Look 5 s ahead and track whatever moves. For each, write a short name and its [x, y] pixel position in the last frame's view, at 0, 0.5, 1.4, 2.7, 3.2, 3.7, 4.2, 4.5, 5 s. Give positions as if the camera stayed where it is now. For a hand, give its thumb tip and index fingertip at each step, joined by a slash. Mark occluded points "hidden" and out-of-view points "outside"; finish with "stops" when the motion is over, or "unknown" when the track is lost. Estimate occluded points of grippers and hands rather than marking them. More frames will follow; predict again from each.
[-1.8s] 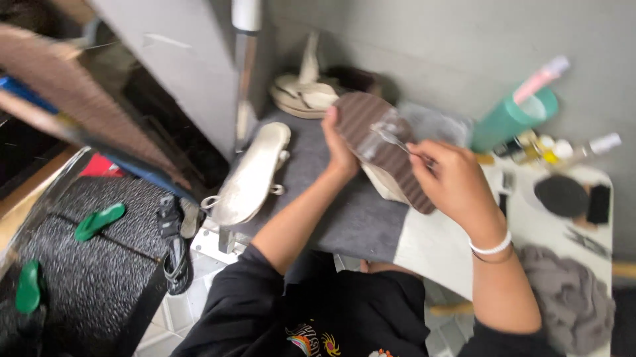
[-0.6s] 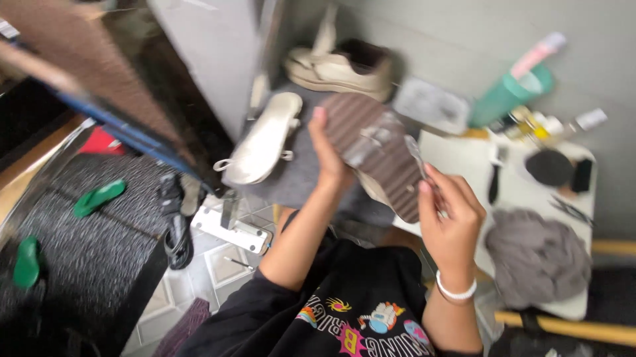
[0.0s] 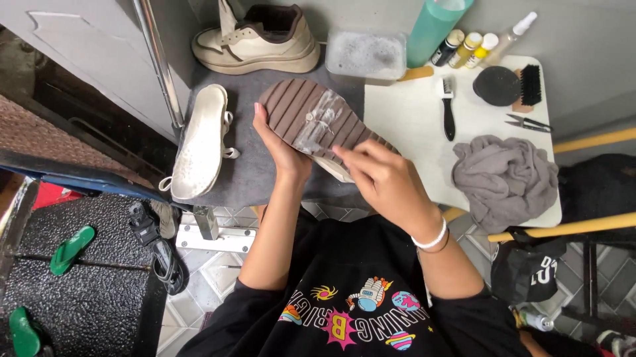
small clear toothbrush: [328, 151] [330, 146] [339, 136] [320, 159] [327, 149] [333, 134] [341, 118] [341, 118] [346, 118]
left hand: [254, 99]/[286, 86] [256, 125]/[286, 101] [253, 141]/[297, 111] [255, 135]/[298, 107] stops
right hand: [349, 159]/[335, 153] [352, 157]/[340, 157] [357, 152]/[348, 154] [341, 168]/[331, 172] [344, 159]/[335, 162] [348, 152]/[341, 153] [357, 140]/[352, 140] [358, 136]/[352, 135] [361, 136]/[355, 132]

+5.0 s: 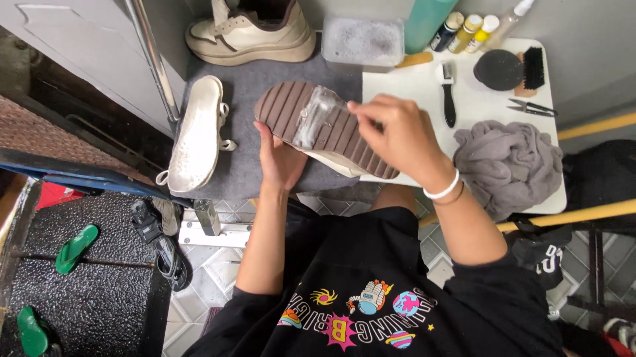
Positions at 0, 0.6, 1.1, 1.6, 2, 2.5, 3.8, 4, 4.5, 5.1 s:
small clear toothbrush: [343, 104] [347, 100] [340, 111] [343, 108] [340, 115] [340, 111] [336, 105] [342, 104] [331, 112] [323, 136]
right hand: [359, 122]/[352, 119] [364, 119]/[359, 118] [358, 124]/[351, 125] [360, 124]/[355, 125] [358, 132]/[354, 133] [357, 127]/[351, 126] [355, 122]/[348, 127] [361, 117]/[351, 118] [351, 123]/[344, 124] [343, 146]/[332, 148]

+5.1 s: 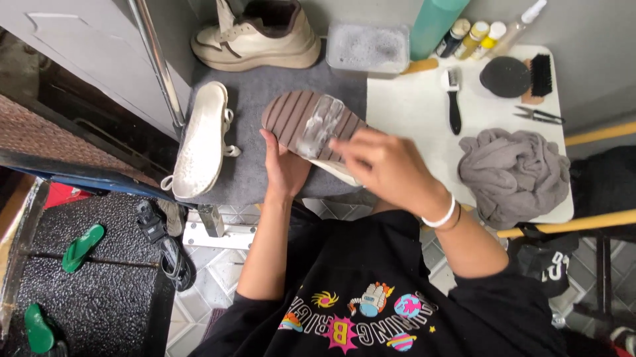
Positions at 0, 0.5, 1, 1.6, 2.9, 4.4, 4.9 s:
small clear toothbrush: [326, 144] [333, 141] [333, 145] [337, 126] [351, 103] [333, 147] [331, 149]
right hand: [346, 154]/[335, 155] [352, 149]/[345, 155] [352, 152]/[345, 152] [357, 141]/[354, 144] [369, 119]/[359, 119] [354, 155]/[345, 159] [352, 155]/[344, 158]

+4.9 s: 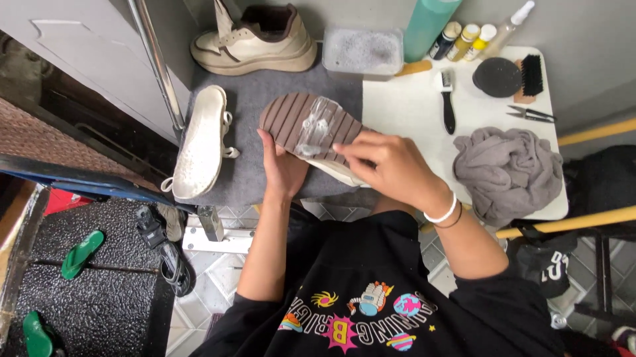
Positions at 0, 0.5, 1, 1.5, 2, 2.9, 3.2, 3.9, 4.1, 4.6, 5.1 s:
small clear toothbrush: [328, 150] [330, 151] [332, 138] [329, 126] [329, 134] [338, 112] [334, 126] [345, 115] [341, 118] [341, 122] [328, 144]
right hand: [348, 155]/[340, 158] [347, 156]/[340, 157] [348, 151]/[347, 157] [345, 141]/[343, 146] [344, 145]/[341, 150] [355, 130]/[350, 129] [351, 140]/[346, 142] [360, 130]/[359, 134] [359, 134]/[356, 136] [358, 137]/[355, 139] [345, 149]/[340, 154]

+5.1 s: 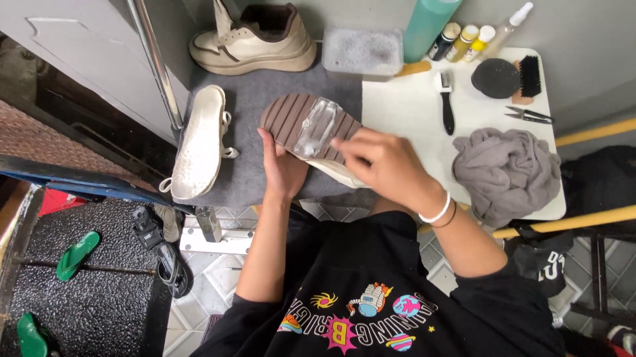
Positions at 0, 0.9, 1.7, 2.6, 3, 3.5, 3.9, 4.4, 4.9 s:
cream sneaker with brown ridged sole: [322, 136] [320, 136] [325, 135] [326, 138] [325, 136] [336, 146] [322, 141] [315, 145] [305, 148]
small clear toothbrush: [327, 145] [324, 136] [339, 121] [342, 118] [335, 119] [346, 124] [376, 139] [337, 149] [329, 169]
left hand: [256, 129]/[298, 105] [255, 129]/[297, 104] [258, 129]/[299, 105] [257, 130]/[299, 105] [256, 130]/[299, 105] [280, 134]/[311, 119] [265, 134]/[287, 109] [261, 132]/[286, 105] [245, 145]/[276, 110]
right hand: [345, 150]/[339, 155] [343, 144]/[333, 145] [357, 136]/[353, 136] [360, 134]/[358, 135] [351, 135]/[347, 135] [360, 135]/[353, 135] [387, 157]/[383, 144] [351, 167]/[346, 152] [346, 183]/[334, 177]

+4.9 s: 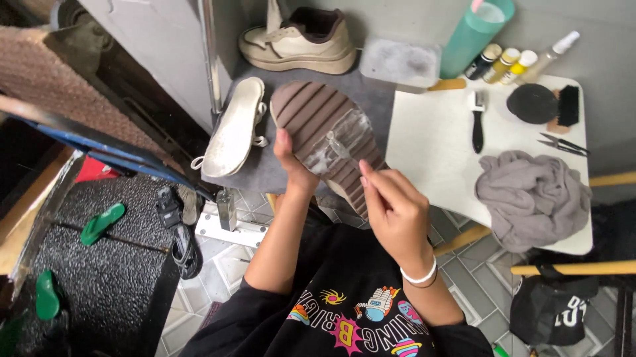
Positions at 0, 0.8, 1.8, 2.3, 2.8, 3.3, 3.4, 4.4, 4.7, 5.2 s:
small clear toothbrush: [352, 160] [332, 167] [363, 148] [343, 165] [333, 178] [352, 162] [343, 171] [374, 137] [353, 155] [349, 177]
left hand: [275, 129]/[309, 101] [264, 141]/[281, 118] [271, 145]/[283, 129] [264, 145]/[278, 126] [265, 143]/[277, 121] [269, 147]/[280, 124] [267, 149]/[277, 125] [272, 151]/[280, 119] [276, 146]/[287, 111] [284, 143]/[293, 119]
right hand: [366, 176]/[356, 168] [345, 181]/[338, 185] [377, 166]/[366, 166] [349, 184]/[345, 193] [345, 194]/[338, 194] [356, 177]/[352, 189] [347, 188]/[345, 198] [387, 155]/[379, 143] [366, 173]/[357, 170] [362, 191]/[354, 194]

